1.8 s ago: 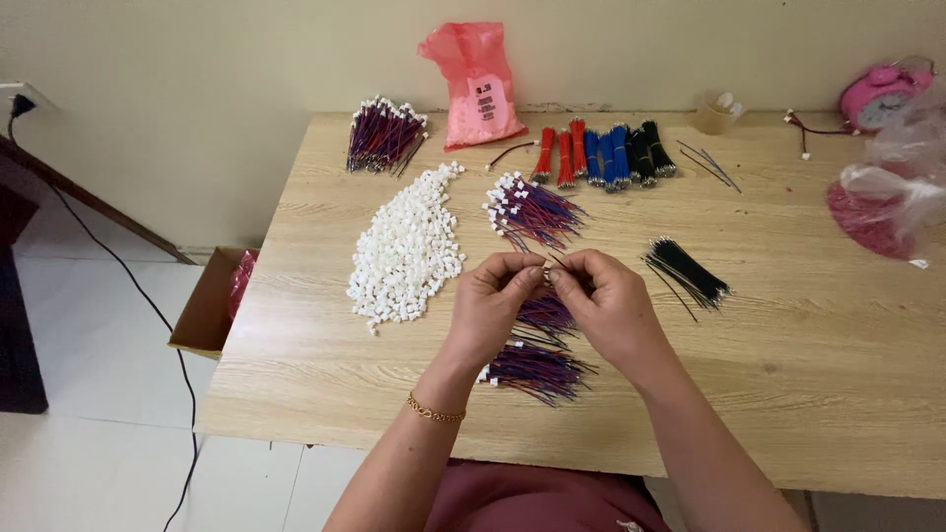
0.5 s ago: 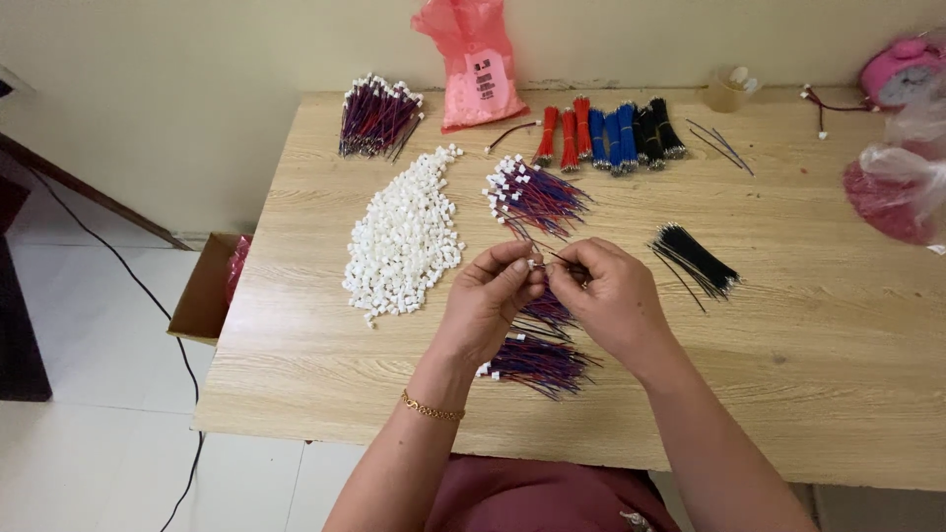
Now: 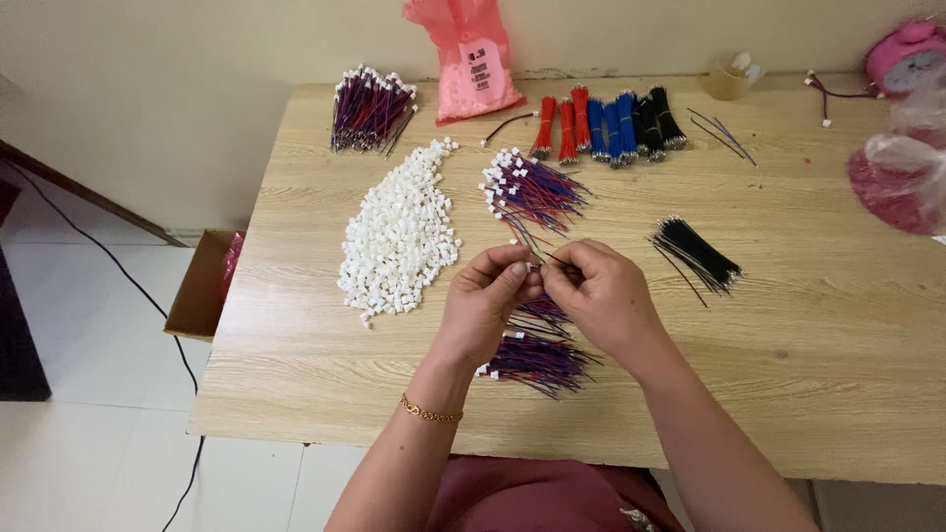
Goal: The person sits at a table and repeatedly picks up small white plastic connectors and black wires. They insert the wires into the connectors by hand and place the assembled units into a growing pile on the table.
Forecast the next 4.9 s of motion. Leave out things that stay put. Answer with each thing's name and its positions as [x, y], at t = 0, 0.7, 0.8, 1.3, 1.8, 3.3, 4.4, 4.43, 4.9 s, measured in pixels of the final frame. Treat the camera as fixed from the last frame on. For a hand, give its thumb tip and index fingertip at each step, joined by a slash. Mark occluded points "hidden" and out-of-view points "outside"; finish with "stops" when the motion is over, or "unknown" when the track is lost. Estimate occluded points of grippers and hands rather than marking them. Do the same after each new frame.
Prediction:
bunch of black wires: [698, 253] [698, 253] [698, 253] [698, 253] [698, 253] [698, 253] [682, 236] [681, 236] [674, 236]
white connector with colored wires: hidden hidden hidden [517, 226] [509, 218] [521, 269] hidden hidden hidden
left hand: [523, 266]/[527, 251] [523, 267]/[529, 258] [516, 258]/[520, 247] [502, 222]/[499, 216] [473, 212]/[479, 204] [513, 280]/[514, 267] [540, 297]/[539, 271] [538, 298]/[538, 273] [518, 302]/[520, 278]
right hand: [548, 268]/[551, 273] [539, 264]/[542, 266] [539, 263]/[540, 264] [560, 237]/[563, 232] [537, 247]/[534, 241] [528, 277]/[528, 276] [669, 252]/[700, 228] [669, 250]/[700, 227] [680, 235]/[695, 236]

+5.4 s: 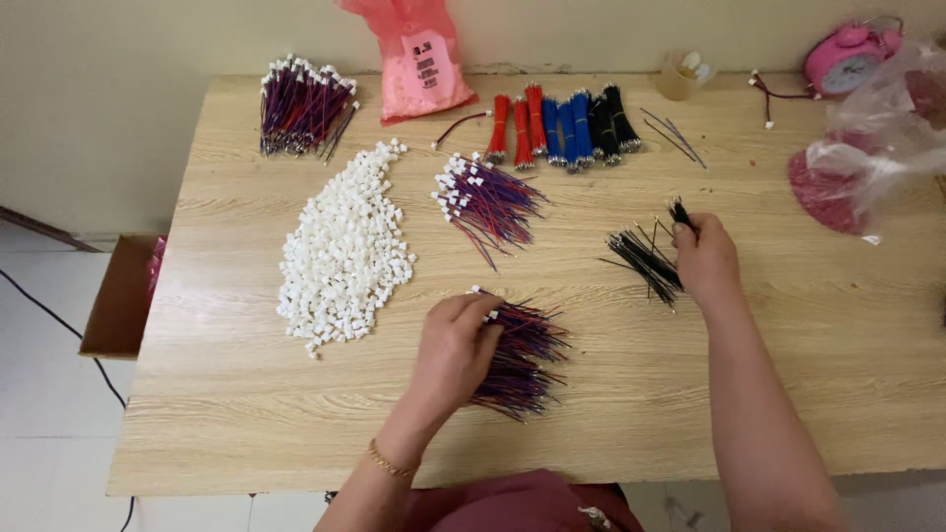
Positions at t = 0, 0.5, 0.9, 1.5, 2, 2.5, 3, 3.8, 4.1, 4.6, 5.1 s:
bunch of black wires: [681, 219] [667, 227] [711, 197] [624, 247] [549, 284] [540, 258] [535, 260] [509, 315] [519, 321] [527, 329] [534, 324]
white connector with colored wires: hidden hidden hidden hidden [469, 245] [467, 246] [461, 256] [460, 269] [467, 277] [474, 282] [483, 281]
left hand: [499, 330]/[501, 303] [637, 288]/[658, 261] [652, 289]/[658, 254] [607, 211]/[618, 197] [439, 221]/[443, 209] [454, 214]/[443, 215] [450, 214]/[451, 201] [476, 288]/[475, 276] [462, 289]/[470, 271] [467, 291]/[475, 275] [473, 295]/[481, 280]
right hand: [678, 225]/[685, 223] [668, 245]/[660, 250] [707, 220]/[699, 225] [632, 270]/[628, 264] [550, 281]/[545, 301] [542, 276]/[538, 285] [526, 263]/[525, 276] [500, 292]/[495, 285] [503, 295]/[500, 290] [498, 302]/[506, 300] [503, 297]/[513, 298]

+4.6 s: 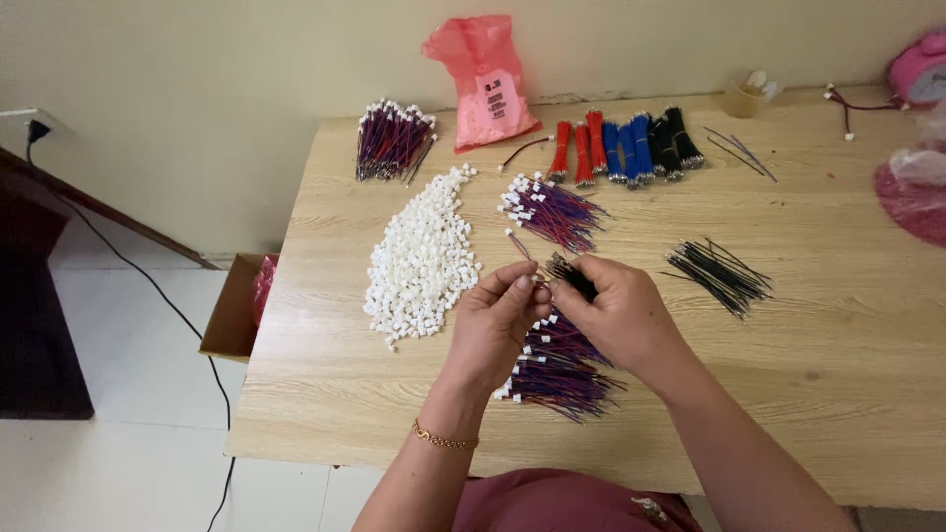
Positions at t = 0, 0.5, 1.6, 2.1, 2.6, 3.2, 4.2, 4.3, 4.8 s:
bunch of black wires: [573, 278] [576, 281] [622, 240] [596, 247] [576, 272] [570, 298] [584, 248] [629, 227] [612, 227]
white connector with colored wires: hidden hidden [537, 258] [539, 260] [532, 273] [533, 299] [556, 285] [553, 294] hidden
left hand: [528, 281]/[535, 267] [533, 285]/[540, 272] [512, 239]/[516, 229] [512, 247]/[516, 243] [517, 277]/[520, 264] [526, 301]/[528, 288] [538, 285]/[539, 277] [539, 290]/[539, 281] [545, 178]/[543, 161]
right hand: [554, 286]/[562, 286] [560, 282]/[569, 285] [602, 242]/[603, 253] [578, 249]/[576, 247] [555, 275]/[563, 271] [546, 294]/[552, 296] [576, 265]/[570, 270] [615, 230]/[611, 242] [597, 225]/[598, 246]

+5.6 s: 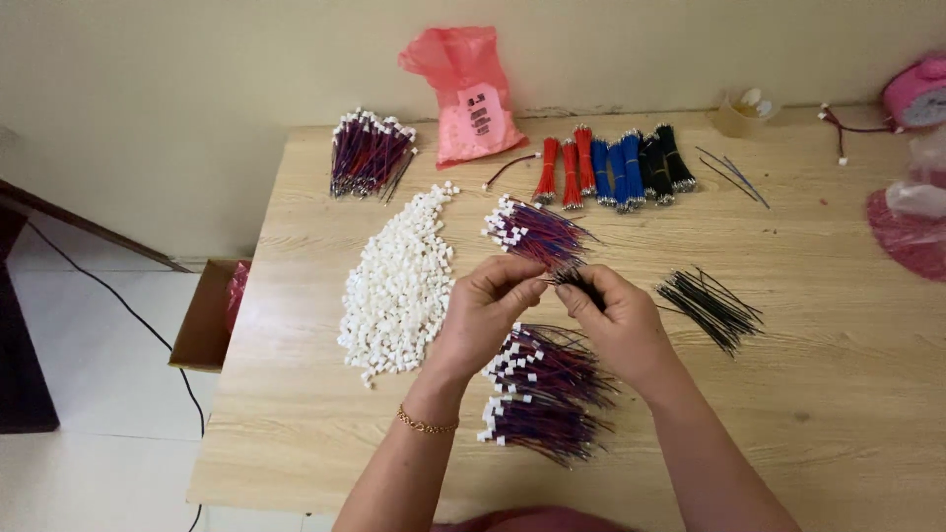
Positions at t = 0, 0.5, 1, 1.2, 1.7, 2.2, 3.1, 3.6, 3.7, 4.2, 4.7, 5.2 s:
bunch of black wires: [581, 285] [571, 337] [563, 345] [565, 341] [560, 339] [587, 294] [658, 259] [620, 263] [620, 264] [612, 270] [607, 281] [608, 284]
white connector with colored wires: [544, 276] [525, 336] [524, 338] [528, 335] [531, 335] [547, 327] hidden hidden hidden hidden hidden hidden
white connector with colored wires: hidden hidden hidden hidden hidden hidden [623, 342] [563, 318] stops
left hand: [543, 281]/[545, 260] [514, 328]/[520, 312] [512, 335]/[513, 314] [514, 334]/[512, 315] [524, 337]/[522, 320] [521, 325]/[523, 309] [595, 321]/[592, 318] [523, 262]/[523, 257] [522, 245]/[523, 231] [524, 249]/[525, 238] [528, 251]/[532, 240] [534, 257]/[536, 248]
right hand: [561, 287]/[563, 291] [543, 341]/[548, 330] [541, 348]/[547, 337] [547, 343]/[551, 334] [540, 345]/[551, 334] [579, 302]/[568, 320] [648, 253]/[636, 265] [610, 266]/[601, 271] [614, 266]/[602, 270] [602, 271]/[593, 281] [598, 289]/[597, 298] [599, 288]/[595, 297]

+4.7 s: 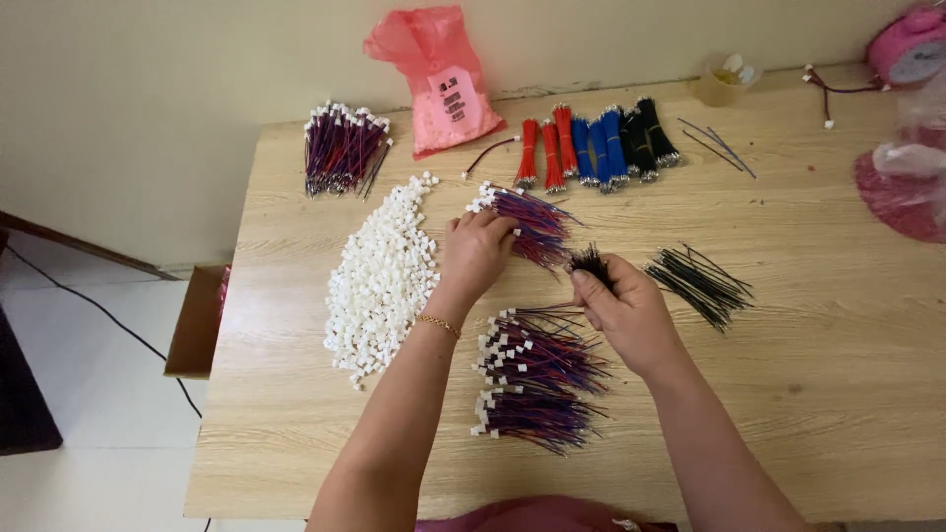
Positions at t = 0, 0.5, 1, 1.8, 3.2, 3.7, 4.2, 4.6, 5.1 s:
bunch of black wires: [591, 267] [593, 270] [584, 290] [576, 334] [554, 319] [633, 238] [586, 259] [571, 282] [565, 322]
white connector with colored wires: hidden [537, 255] [546, 279] [533, 313] [530, 323] [550, 311] hidden hidden hidden
white connector with colored wires: hidden hidden hidden hidden hidden hidden [529, 246] [534, 280] [521, 339]
left hand: [513, 239]/[516, 227] [520, 244]/[521, 235] [541, 289]/[546, 276] [517, 322]/[528, 307] [523, 323]/[532, 310] [499, 280]/[503, 265] [513, 240]/[512, 230] [528, 274]/[533, 262] [516, 324]/[525, 313]
right hand: [583, 276]/[582, 285] [583, 275]/[580, 284] [565, 291]/[567, 298] [549, 332]/[556, 325] [541, 329]/[546, 321] [623, 240]/[608, 248] [575, 260]/[573, 271] [551, 282]/[552, 282] [540, 329]/[546, 323]

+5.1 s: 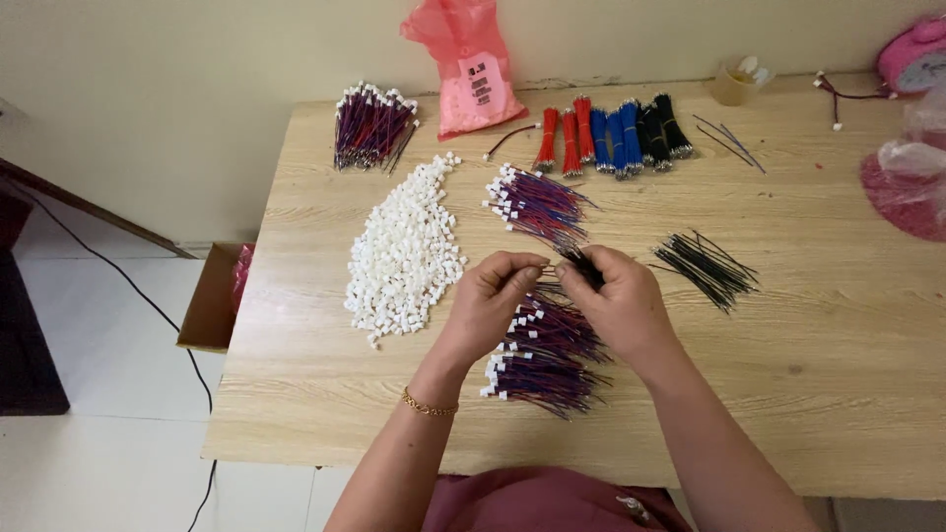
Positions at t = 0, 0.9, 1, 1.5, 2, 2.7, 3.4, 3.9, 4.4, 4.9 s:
bunch of black wires: [584, 267] [574, 276] [569, 274] [638, 214] [595, 232] [585, 251] [582, 274] [578, 274] [576, 276] [622, 231]
white connector with colored wires: hidden hidden hidden hidden [539, 235] [555, 243] [545, 277] [542, 278] [549, 278] [558, 275]
left hand: [537, 270]/[545, 262] [534, 277]/[542, 268] [536, 276]/[544, 267] [517, 266]/[521, 259] [522, 222]/[518, 212] [550, 243]/[553, 232] [532, 277]/[543, 268] [530, 277]/[540, 267] [538, 278]/[546, 267] [523, 275]/[528, 267]
right hand: [560, 272]/[566, 269] [554, 280]/[560, 276] [552, 277]/[557, 275] [623, 213]/[614, 223] [584, 233]/[582, 244] [569, 251]/[569, 255] [559, 278]/[562, 282] [557, 280]/[568, 279] [557, 277]/[564, 274] [609, 236]/[602, 244]

